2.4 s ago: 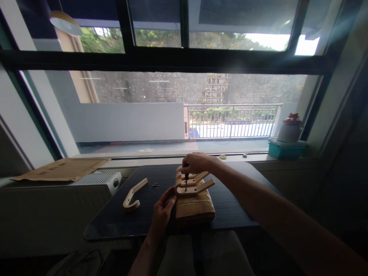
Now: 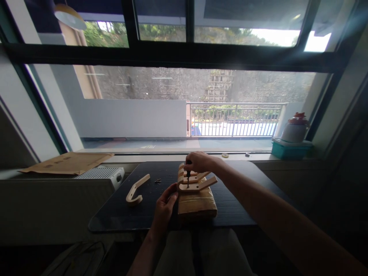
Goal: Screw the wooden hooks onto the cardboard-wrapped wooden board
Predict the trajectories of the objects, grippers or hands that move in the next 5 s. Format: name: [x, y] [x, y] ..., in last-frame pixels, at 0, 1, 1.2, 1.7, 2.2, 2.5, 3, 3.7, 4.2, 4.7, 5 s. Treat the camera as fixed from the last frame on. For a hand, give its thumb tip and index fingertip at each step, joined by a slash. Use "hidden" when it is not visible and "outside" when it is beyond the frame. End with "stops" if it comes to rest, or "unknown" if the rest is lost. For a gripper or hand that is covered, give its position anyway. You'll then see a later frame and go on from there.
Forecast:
right hand: [184, 169]/[188, 169] [186, 169]/[188, 169] [184, 168]/[188, 169] [189, 170]/[186, 171] [188, 168]/[190, 169] [193, 169]/[186, 169] [187, 167]/[188, 169] [191, 166]/[191, 170] [191, 167]/[190, 171] [188, 169]/[189, 171] [188, 169]/[189, 171]

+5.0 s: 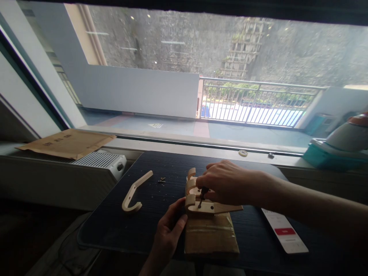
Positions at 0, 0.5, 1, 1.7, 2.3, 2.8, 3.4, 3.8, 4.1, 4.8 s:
right hand: [204, 193]/[205, 193] [204, 195]/[208, 198] [210, 195]/[208, 199] [209, 196]/[206, 196] [205, 196]/[206, 195] [210, 195]/[208, 199] [206, 197]/[208, 195] [209, 195]/[208, 197] [205, 195]/[210, 195] [206, 195]/[211, 197]

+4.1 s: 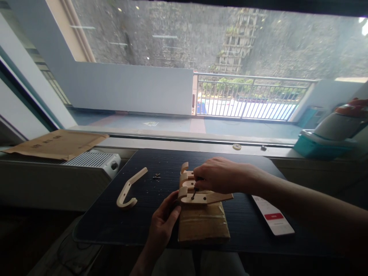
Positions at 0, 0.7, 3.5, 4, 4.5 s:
small black screwdriver: [196, 190] [195, 190] [288, 206] [290, 198] [286, 190]
right hand: [195, 186]/[201, 187] [196, 186]/[202, 188] [298, 217]/[288, 215] [296, 209]/[285, 197] [290, 201]/[282, 186]

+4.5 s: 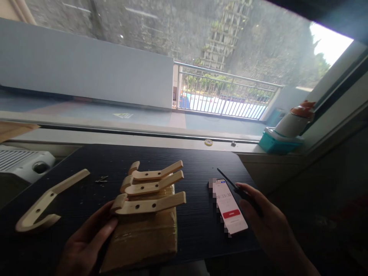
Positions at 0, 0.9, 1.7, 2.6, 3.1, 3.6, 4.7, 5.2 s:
small black screwdriver: [240, 192] [140, 208] [121, 211] [123, 209] [125, 205] [126, 203] [123, 207] [124, 202]
left hand: [115, 219]/[112, 208] [113, 227]/[119, 205] stops
right hand: [242, 204]/[237, 187] [150, 207]/[145, 212] [123, 206]/[126, 211] [126, 200]/[133, 203] [131, 202]/[132, 206] [124, 208]/[128, 199] [129, 202]/[131, 206] [124, 205]/[132, 201]

